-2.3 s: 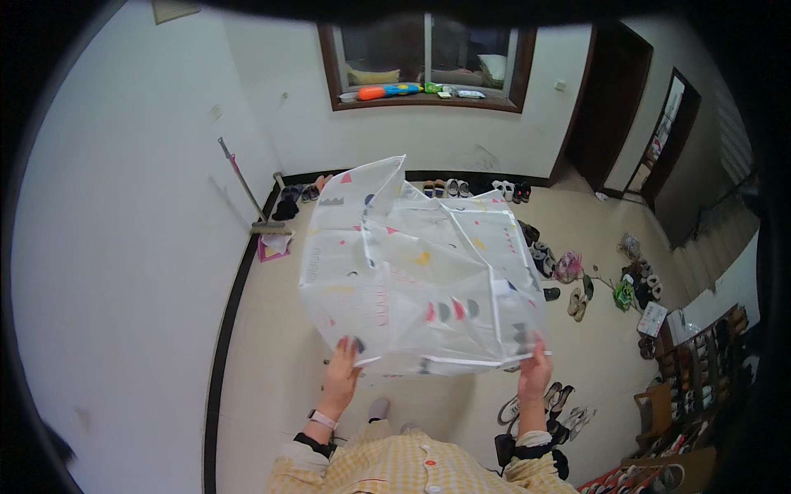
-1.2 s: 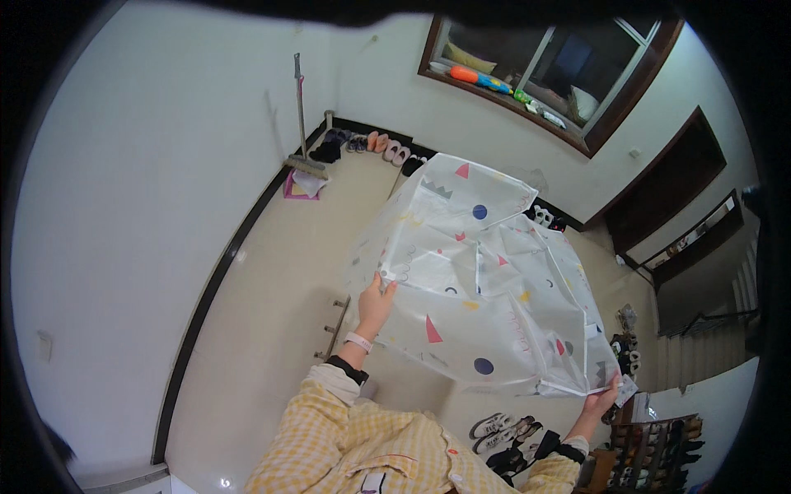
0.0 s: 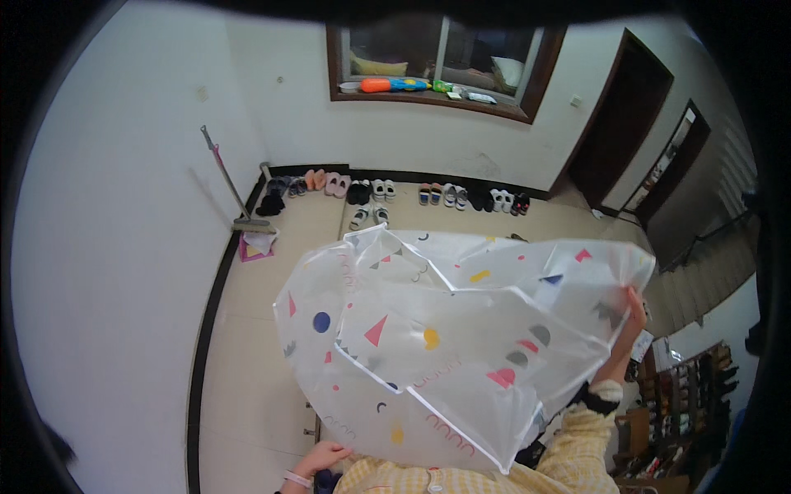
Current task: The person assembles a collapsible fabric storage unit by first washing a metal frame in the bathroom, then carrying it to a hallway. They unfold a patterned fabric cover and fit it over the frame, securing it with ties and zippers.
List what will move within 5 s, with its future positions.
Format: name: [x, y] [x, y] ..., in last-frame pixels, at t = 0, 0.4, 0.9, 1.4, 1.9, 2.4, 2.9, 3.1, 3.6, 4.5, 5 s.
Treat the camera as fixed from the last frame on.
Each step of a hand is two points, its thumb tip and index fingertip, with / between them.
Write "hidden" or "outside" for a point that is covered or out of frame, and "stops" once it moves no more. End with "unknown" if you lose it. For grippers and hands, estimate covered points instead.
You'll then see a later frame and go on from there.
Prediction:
translucent patterned fabric cover: [439, 340] [416, 332] [404, 323] [394, 348] [391, 346] [385, 348] [395, 345] [398, 340] [408, 336] [407, 336] [397, 329]
left hand: [345, 448]/[343, 454] [274, 288]/[262, 281] [243, 304]/[243, 302] [269, 440]/[265, 434] [233, 382]/[240, 375] [288, 400]/[288, 393] [279, 375]/[285, 379] [283, 360]/[288, 367] [288, 300]/[286, 307] [286, 305]/[294, 310] [261, 365]/[268, 359]
right hand: [631, 295]/[623, 288] [571, 333]/[566, 330] [571, 261]/[564, 264] [531, 259]/[532, 275] [547, 358]/[545, 356] [538, 297]/[539, 295] [541, 297]/[538, 291] [546, 263]/[542, 263] [527, 261]/[527, 261] [561, 282]/[557, 283] [539, 367]/[540, 359]

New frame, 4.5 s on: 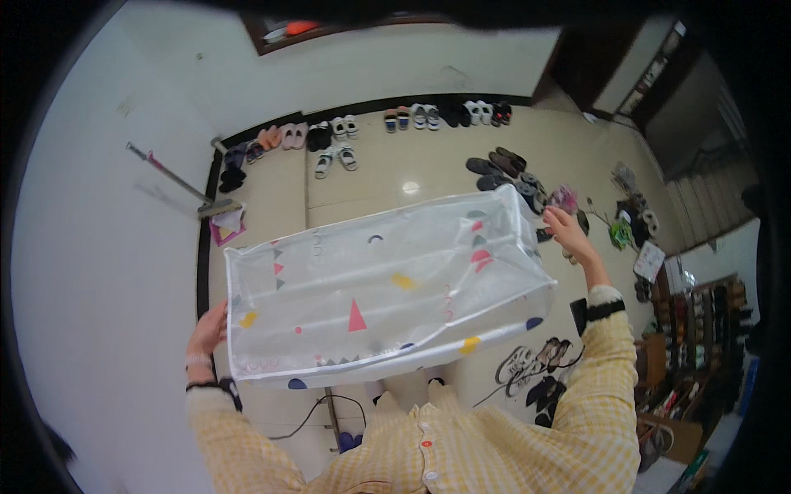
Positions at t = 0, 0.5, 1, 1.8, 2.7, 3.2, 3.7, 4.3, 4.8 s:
translucent patterned fabric cover: [383, 287] [370, 282] [366, 267] [373, 274] [385, 257] [391, 263] [376, 241] [380, 231] [388, 244]
left hand: [226, 303]/[239, 303] [223, 369]/[233, 356] [248, 372]/[247, 370] [273, 352]/[275, 349] [326, 369]/[324, 370] [316, 355]/[321, 350] [305, 342]/[307, 341] [313, 342]/[310, 339] [230, 362]/[216, 354]
right hand: [549, 212]/[545, 211] [529, 321]/[529, 311] [515, 311]/[516, 305] [518, 298]/[553, 286] [447, 341]/[447, 341] [462, 331]/[455, 332] [455, 315]/[452, 317] [460, 316]/[455, 319] [520, 310]/[524, 307]

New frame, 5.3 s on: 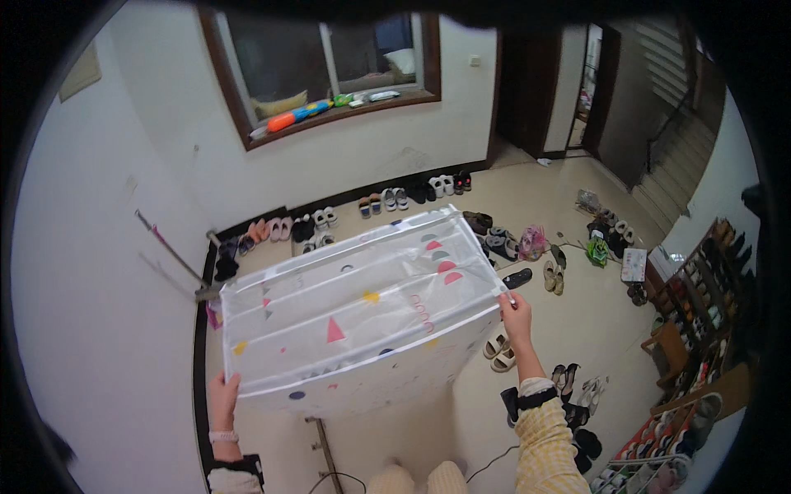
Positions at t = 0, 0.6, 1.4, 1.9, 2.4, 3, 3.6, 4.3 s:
translucent patterned fabric cover: [361, 315] [371, 333] [426, 350] [422, 348] [412, 339] [441, 322] [449, 311] [467, 330]
white metal rack frame: [361, 315] [375, 332] [441, 340] [441, 341] [439, 338] [455, 335] [457, 324] [467, 330]
left hand: [236, 377]/[235, 372] [296, 446]/[292, 440] [541, 475]/[543, 470] [317, 486]/[323, 483] [337, 443]/[341, 437] [380, 244]/[396, 227] [383, 238]/[387, 230] [378, 221]/[380, 216]
right hand: [500, 294]/[504, 295] [485, 252]/[490, 249] [494, 426]/[503, 395] [447, 431]/[462, 401] [426, 448]/[435, 420] [423, 473]/[445, 467] [425, 483]/[440, 481] [422, 485]/outside

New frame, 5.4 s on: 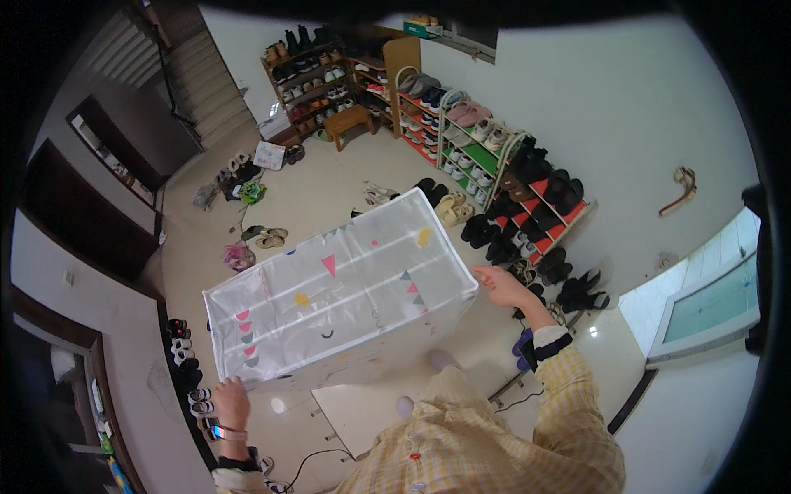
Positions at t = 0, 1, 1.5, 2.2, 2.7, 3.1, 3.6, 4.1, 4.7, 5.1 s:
translucent patterned fabric cover: [340, 296] [341, 294] [350, 301] [344, 297] [336, 303] [336, 309] [288, 343] [289, 343] [279, 356] [272, 363]
white metal rack frame: [340, 296] [340, 296] [340, 296] [344, 317] [342, 307] [353, 299] [363, 294] stops
left hand: [244, 387]/[243, 382] [481, 286]/[468, 263] [487, 284]/[468, 259] [471, 307]/[461, 282] [475, 293]/[462, 271] [283, 382]/[272, 379] [256, 392]/[254, 389] [259, 391]/[257, 390] [251, 371]/[265, 365] [241, 378]/[251, 373]
right hand: [483, 284]/[476, 267] [405, 229]/[407, 230] [412, 214]/[411, 219] [409, 200]/[408, 212] [403, 191]/[403, 193] [414, 201]/[411, 192] [300, 373]/[282, 359] [299, 371]/[285, 363] [309, 360]/[293, 354] [315, 355]/[299, 347]

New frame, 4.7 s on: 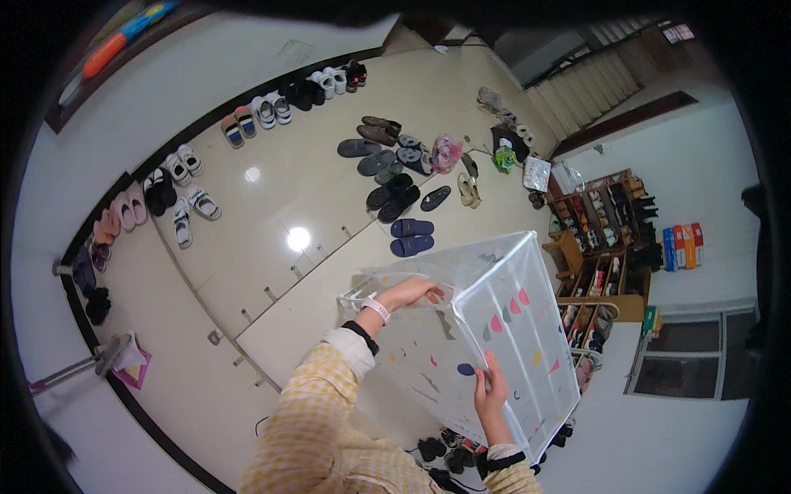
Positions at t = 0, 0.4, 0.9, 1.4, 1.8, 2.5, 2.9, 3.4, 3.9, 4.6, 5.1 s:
translucent patterned fabric cover: [476, 333] [466, 325] [465, 321] [465, 326] [462, 327] [463, 325] [468, 324] [460, 318] [449, 314] [434, 319] [433, 341]
left hand: [436, 281]/[442, 296] [433, 274]/[438, 287] [413, 287]/[419, 291] [409, 279]/[419, 280] [413, 304]/[415, 302] [373, 273]/[374, 274] [373, 307]/[376, 313] [372, 297]/[374, 309] [340, 302]/[337, 301] [361, 284]/[369, 276] [354, 292]/[365, 286]
right hand: [479, 371]/[487, 357] [484, 375]/[492, 360] [488, 378]/[493, 363] [491, 376]/[494, 367] [492, 375]/[495, 367] [492, 382]/[496, 375] [491, 386]/[495, 379] [496, 406]/[503, 398] [498, 418]/[515, 413] [358, 311]/[371, 307] [383, 298]/[396, 287]

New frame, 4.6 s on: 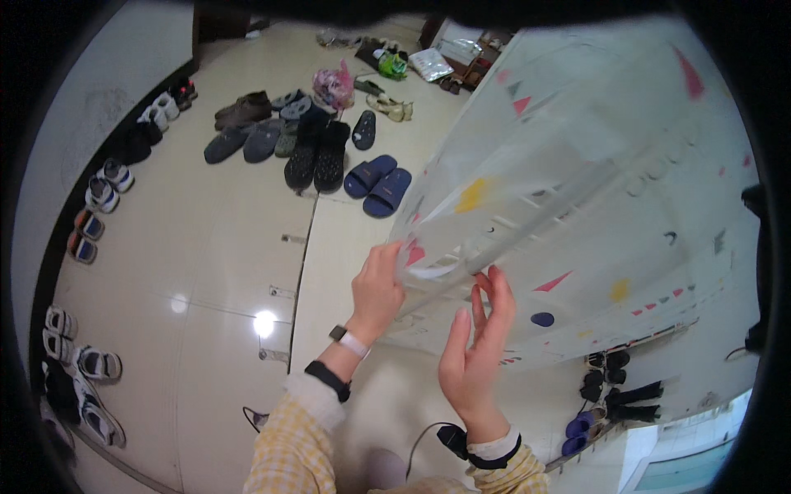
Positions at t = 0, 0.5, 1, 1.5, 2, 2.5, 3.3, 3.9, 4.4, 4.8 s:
translucent patterned fabric cover: [581, 198] [612, 231] [599, 243] [590, 239] [604, 247] [608, 248] [598, 260] [613, 254] [633, 240] [638, 232]
left hand: [392, 273]/[395, 241] [393, 299]/[405, 266] [403, 302]/[404, 273] [400, 305]/[406, 282] [395, 300]/[381, 273] [491, 242]/[487, 217] [444, 250]/[430, 249] [478, 272]/[471, 277] [477, 281]/[469, 280] [473, 284]/[466, 283]
right hand: [466, 314]/[492, 273] [484, 235]/[493, 187] [480, 248]/[477, 224] [488, 259]/[486, 258] [462, 261]/[468, 257] [489, 280]/[479, 275] [485, 298]/[520, 247] [503, 311]/[506, 312] [478, 305]/[471, 281] [479, 303]/[472, 293]

